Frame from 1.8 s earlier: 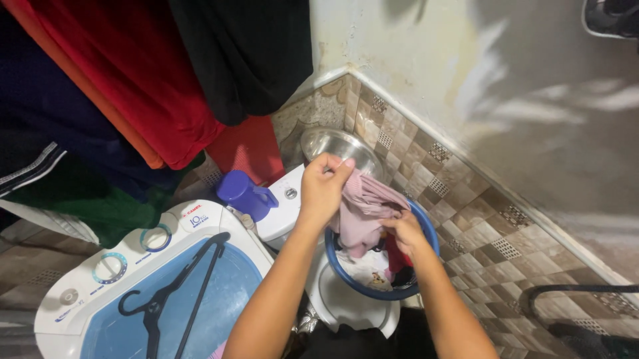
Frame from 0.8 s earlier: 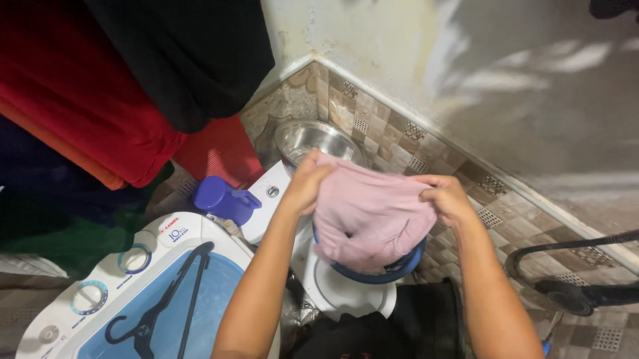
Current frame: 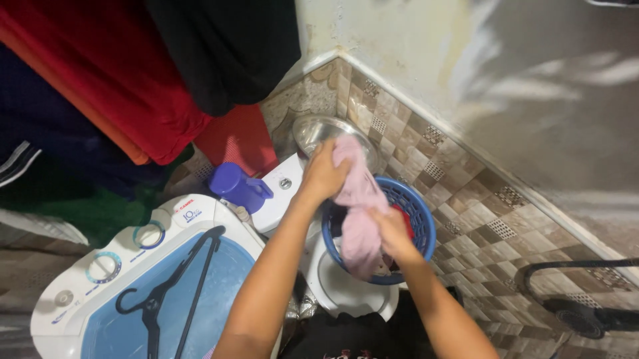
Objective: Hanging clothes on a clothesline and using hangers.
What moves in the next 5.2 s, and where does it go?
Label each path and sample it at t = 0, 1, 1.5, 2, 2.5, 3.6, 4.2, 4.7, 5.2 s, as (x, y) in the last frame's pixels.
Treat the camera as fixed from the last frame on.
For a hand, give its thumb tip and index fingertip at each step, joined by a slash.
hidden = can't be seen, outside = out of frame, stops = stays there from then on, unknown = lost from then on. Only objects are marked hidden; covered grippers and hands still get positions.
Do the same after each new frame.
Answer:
pink camisole: (359, 204) (404, 219) (363, 201) (361, 216) (392, 207) (361, 226) (351, 210) (355, 225) (353, 235)
left hand: (349, 161)/(336, 149) (376, 219)/(384, 210) (363, 173)/(372, 168) (365, 176)/(375, 178) (373, 208)/(373, 191) (398, 167)/(406, 173) (356, 145)/(366, 145) (312, 153)/(322, 153) (311, 198)/(311, 195)
right hand: (368, 211)/(367, 207) (433, 169)/(419, 169) (391, 203)/(395, 191) (374, 210)/(374, 203) (418, 180)/(410, 175) (371, 225)/(374, 214) (353, 242)/(359, 224) (412, 243)/(409, 239) (408, 248)/(409, 232)

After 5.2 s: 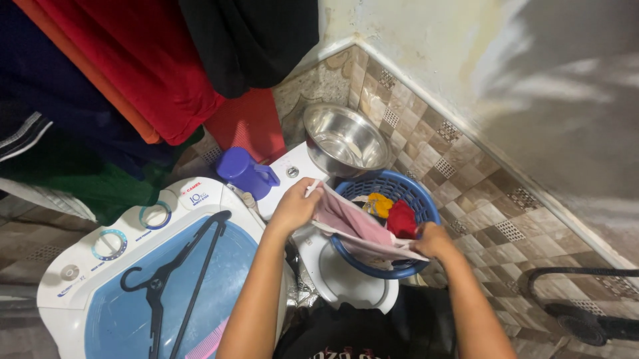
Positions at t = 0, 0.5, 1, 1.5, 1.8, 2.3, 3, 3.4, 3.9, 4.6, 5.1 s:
pink camisole: (359, 229) (357, 217) (333, 238) (301, 248) (318, 243) (356, 211) (404, 209) (407, 221) (368, 221) (366, 224) (387, 230)
black plastic hanger: (176, 274) (176, 274) (176, 274) (175, 296) (191, 275) (267, 205) (398, 155) (409, 156) (413, 196) (411, 197) (418, 184)
left hand: (321, 189)/(321, 186) (320, 193)/(320, 188) (299, 236)/(297, 212) (167, 336)/(147, 324) (187, 312)/(165, 303) (236, 220)/(234, 202) (393, 211)/(393, 197) (405, 216)/(405, 208) (299, 147)/(300, 151) (313, 156)/(310, 153) (354, 202)/(351, 198)
right hand: (413, 246)/(415, 229) (399, 193)/(395, 191) (318, 206)/(316, 184) (265, 223)/(257, 208) (288, 208)/(281, 193) (381, 170)/(371, 159) (429, 180)/(423, 179) (440, 186)/(432, 184) (455, 208)/(450, 214) (448, 209)/(444, 215) (451, 198)/(447, 198)

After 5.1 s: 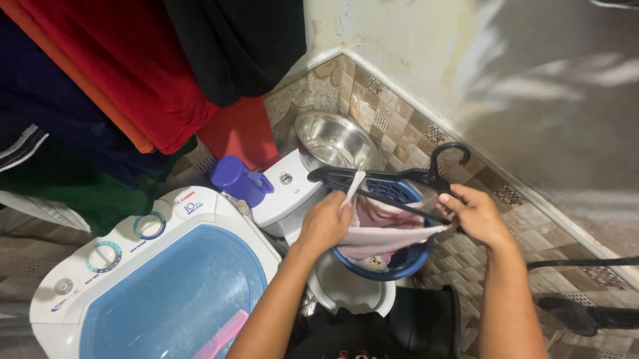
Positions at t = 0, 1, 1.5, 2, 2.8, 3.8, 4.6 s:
pink camisole: (381, 231) (369, 230) (368, 232) (367, 210) (320, 169) outside outside
black plastic hanger: (409, 185) (380, 192) (378, 198) (389, 163) outside hidden hidden
navy blue garment: (60, 110) (60, 110) (60, 110) (60, 110) (60, 110) (60, 110) outside
left hand: (348, 205)/(345, 201) (341, 202)/(338, 196) (338, 202)/(336, 195) (317, 175)/(311, 161) (180, 124)/(199, 133) unknown
right hand: (442, 198)/(438, 198) (452, 192)/(447, 177) (437, 200)/(430, 184) (447, 167)/(446, 160) (375, 115)/(395, 85) outside outside

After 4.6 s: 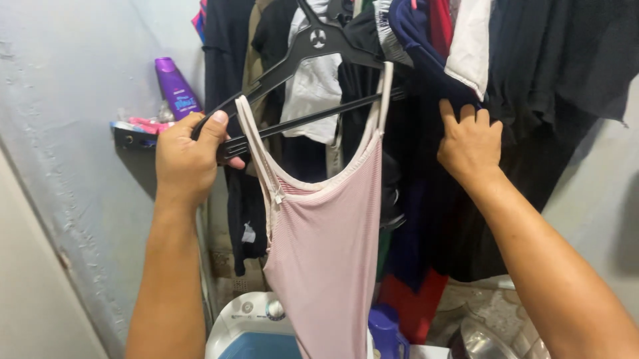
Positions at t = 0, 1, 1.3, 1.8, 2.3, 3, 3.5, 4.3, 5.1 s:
pink camisole: (324, 249) (383, 181) (387, 186) (383, 184) (348, 265) stops
black plastic hanger: (318, 65) outside outside outside hidden hidden hidden hidden hidden
navy blue garment: (429, 110) (447, 122) (443, 130) (425, 138) (380, 230) stops
left hand: (220, 112)/(228, 133) outside/(395, 3) outside (410, 2)/(402, 20) (405, 177)/(400, 163) outside outside unknown
right hand: (449, 136)/(445, 100) (467, 129)/(470, 95) (446, 138)/(445, 106) (444, 150)/(439, 119) (450, 212)/(443, 186) outside outside unknown

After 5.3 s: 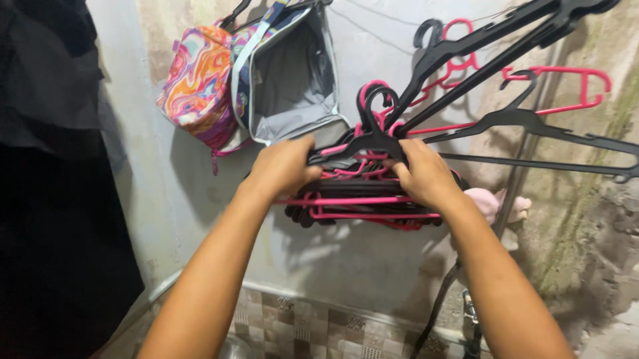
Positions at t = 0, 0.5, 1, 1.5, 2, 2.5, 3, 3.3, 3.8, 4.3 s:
bunch of pink and black hangers: (364, 165) outside outside outside outside stops
small red garment: outside outside outside outside outside outside outside outside outside (202, 299)
left hand: (318, 172)/(307, 154) outside outside outside outside outside outside outside outside outside
right hand: (392, 164)/(394, 151) outside/(173, 356) outside outside outside outside outside outside outside (309, 329)/(306, 325)

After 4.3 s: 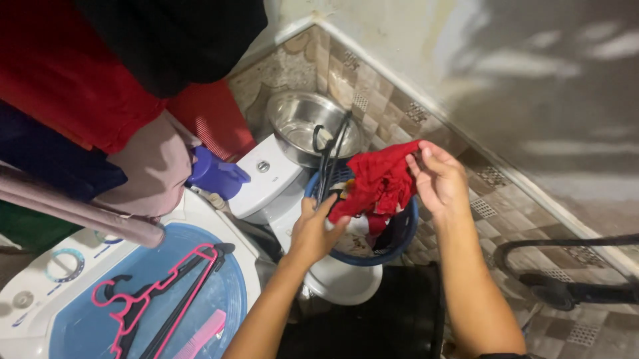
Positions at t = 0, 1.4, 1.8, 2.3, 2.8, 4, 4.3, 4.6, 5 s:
black plastic hanger: (332, 158) (361, 91) (314, 129) (337, 150) (308, 106) (339, 119) (330, 121) (283, 147) (314, 164)
small red garment: (379, 182) (354, 253) (361, 244) (375, 270) (381, 270) (333, 255) (342, 265) (374, 252) (422, 272)
left hand: (347, 221)/(334, 195) (370, 153)/(361, 157) (333, 178)/(320, 166) (347, 205)/(341, 199) (320, 171)/(311, 175) (341, 164)/(342, 183) (328, 165)/(329, 176) (300, 177)/(296, 186) (323, 205)/(326, 193)
right hand: (427, 152)/(424, 146) (365, 204)/(372, 192) (400, 157)/(391, 155) (401, 152)/(390, 156) (425, 167)/(417, 172) (332, 220)/(344, 209) (361, 213)/(363, 204) (438, 183)/(438, 172) (476, 171)/(477, 160)

